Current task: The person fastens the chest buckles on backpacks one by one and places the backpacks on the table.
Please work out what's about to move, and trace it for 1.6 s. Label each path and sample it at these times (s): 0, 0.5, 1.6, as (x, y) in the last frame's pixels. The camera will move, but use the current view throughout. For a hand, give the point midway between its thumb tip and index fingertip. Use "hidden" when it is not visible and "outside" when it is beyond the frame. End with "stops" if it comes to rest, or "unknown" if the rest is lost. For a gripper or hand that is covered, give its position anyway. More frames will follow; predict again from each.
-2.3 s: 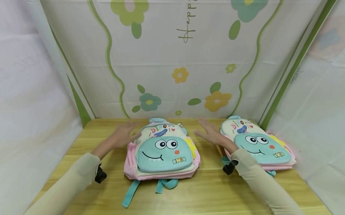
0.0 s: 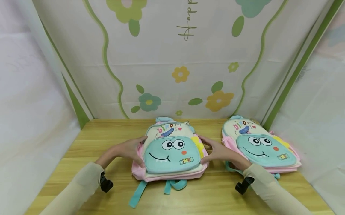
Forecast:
pink and teal dinosaur backpack: (170, 151) (182, 147) (182, 142)
left hand: (146, 151) (156, 150) (158, 149)
right hand: (198, 147) (207, 133) (204, 126)

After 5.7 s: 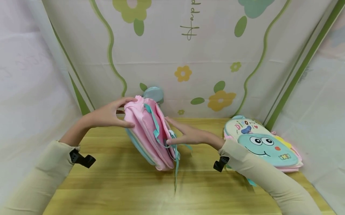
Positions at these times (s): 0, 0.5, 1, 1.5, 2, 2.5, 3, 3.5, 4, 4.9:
pink and teal dinosaur backpack: (152, 133) (146, 133) (143, 133) (141, 136) (143, 139) (148, 142) (154, 143) (159, 144) (163, 144) (166, 145)
left hand: (135, 113) (128, 115) (123, 117) (117, 123) (118, 130) (121, 136) (125, 142) (128, 146) (132, 150) (136, 154)
right hand: (165, 129) (169, 142) (169, 148) (167, 151) (170, 153) (175, 152) (182, 152) (187, 151) (190, 151) (194, 151)

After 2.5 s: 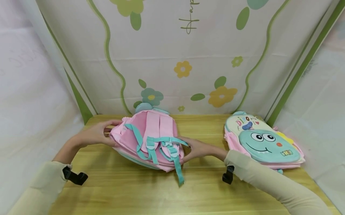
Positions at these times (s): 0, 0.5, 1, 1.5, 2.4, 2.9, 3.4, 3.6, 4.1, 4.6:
pink and teal dinosaur backpack: (148, 140) (154, 141) (158, 142) (163, 142) (166, 143) stops
left hand: (120, 134) (123, 140) (127, 145) (131, 148) (136, 152) (134, 148) (150, 132) (160, 135) (176, 144) (177, 147)
right hand: (175, 150) (182, 150) (187, 149) (190, 149) (194, 149) stops

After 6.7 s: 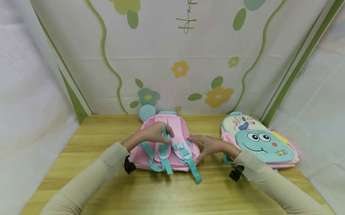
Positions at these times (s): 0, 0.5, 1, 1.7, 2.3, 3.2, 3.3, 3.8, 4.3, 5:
left hand: (171, 143) (161, 142) (155, 142) (160, 139) (162, 141) (162, 141) (162, 141) (162, 141) (162, 142) (159, 141)

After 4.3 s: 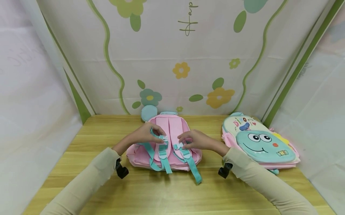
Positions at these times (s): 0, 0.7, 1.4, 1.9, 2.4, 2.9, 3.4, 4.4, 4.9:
right hand: (181, 147) (180, 146) (172, 147) (169, 148) (170, 151) (171, 151) (172, 151) (174, 147) (174, 145)

